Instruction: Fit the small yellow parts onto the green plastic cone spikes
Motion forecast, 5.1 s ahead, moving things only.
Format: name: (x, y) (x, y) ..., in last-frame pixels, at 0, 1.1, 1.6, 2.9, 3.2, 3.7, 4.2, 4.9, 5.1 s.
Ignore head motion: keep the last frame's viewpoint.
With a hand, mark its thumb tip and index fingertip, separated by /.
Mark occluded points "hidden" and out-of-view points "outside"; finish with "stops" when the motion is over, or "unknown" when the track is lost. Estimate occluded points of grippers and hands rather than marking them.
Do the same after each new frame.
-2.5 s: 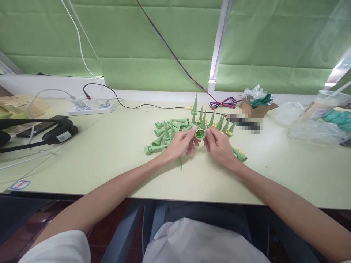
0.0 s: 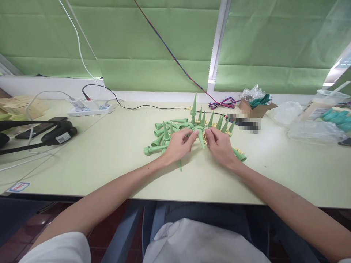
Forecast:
left hand: (199, 132)/(194, 142) (203, 144)/(199, 134) (200, 140)/(198, 133) (199, 131)/(200, 149) (200, 133)/(198, 148) (205, 141)/(199, 145) (201, 143)/(203, 140) (197, 131)/(194, 142) (200, 132)/(194, 143)

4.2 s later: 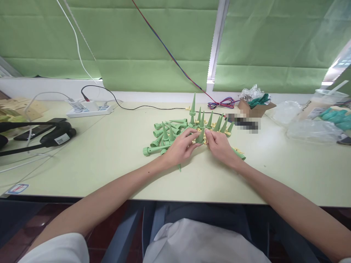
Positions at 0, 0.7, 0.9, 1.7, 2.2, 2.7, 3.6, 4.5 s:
left hand: (200, 144)/(203, 140) (196, 132)/(193, 142) (199, 132)/(194, 144) (203, 143)/(194, 140) (200, 144)/(195, 141) (199, 141)/(193, 139) (206, 141)/(196, 147) (199, 141)/(200, 136)

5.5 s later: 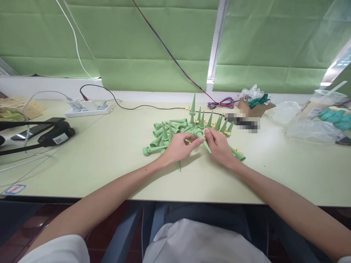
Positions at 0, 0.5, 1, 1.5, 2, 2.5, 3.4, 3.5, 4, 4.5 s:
green plastic cone spike: (203, 141) (201, 143) (199, 138) (201, 134) (200, 141) (197, 136) (199, 136) (200, 136) (200, 143) (195, 137)
left hand: (205, 139)/(198, 147) (206, 147)/(195, 144) (195, 142)/(197, 138) (197, 129)/(195, 144) (202, 133)/(198, 148) (206, 143)/(194, 147) (206, 145)/(197, 146) (206, 146)/(198, 145) (202, 146)/(205, 142) (199, 139)/(200, 135)

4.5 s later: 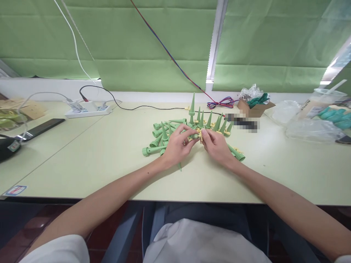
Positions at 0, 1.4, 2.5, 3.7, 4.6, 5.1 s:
green plastic cone spike: (195, 137) (203, 144) (198, 142) (196, 147) stops
left hand: (198, 139)/(199, 135) (203, 137)/(198, 147) (201, 136)/(199, 132) (199, 138)/(199, 134) (200, 138)/(202, 136) (201, 138)/(205, 140)
right hand: (202, 130)/(205, 143) (204, 131)/(209, 143) (203, 130)/(206, 142) (196, 140)/(206, 147) (195, 140)/(205, 148) (196, 137)/(204, 148)

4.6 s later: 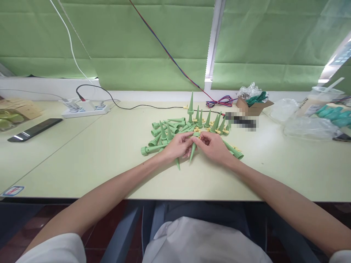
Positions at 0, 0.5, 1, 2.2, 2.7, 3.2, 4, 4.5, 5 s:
right hand: (194, 139)/(203, 147) (194, 136)/(202, 147) (193, 142)/(202, 147) (197, 134)/(202, 148) (207, 124)/(210, 136) (208, 135)/(202, 133) (208, 136)/(202, 137) stops

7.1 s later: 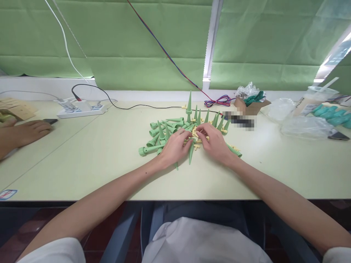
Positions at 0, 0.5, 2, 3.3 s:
left hand: (192, 140)/(193, 140) (196, 149)/(200, 143) (194, 143)/(196, 136) (194, 141)/(195, 137)

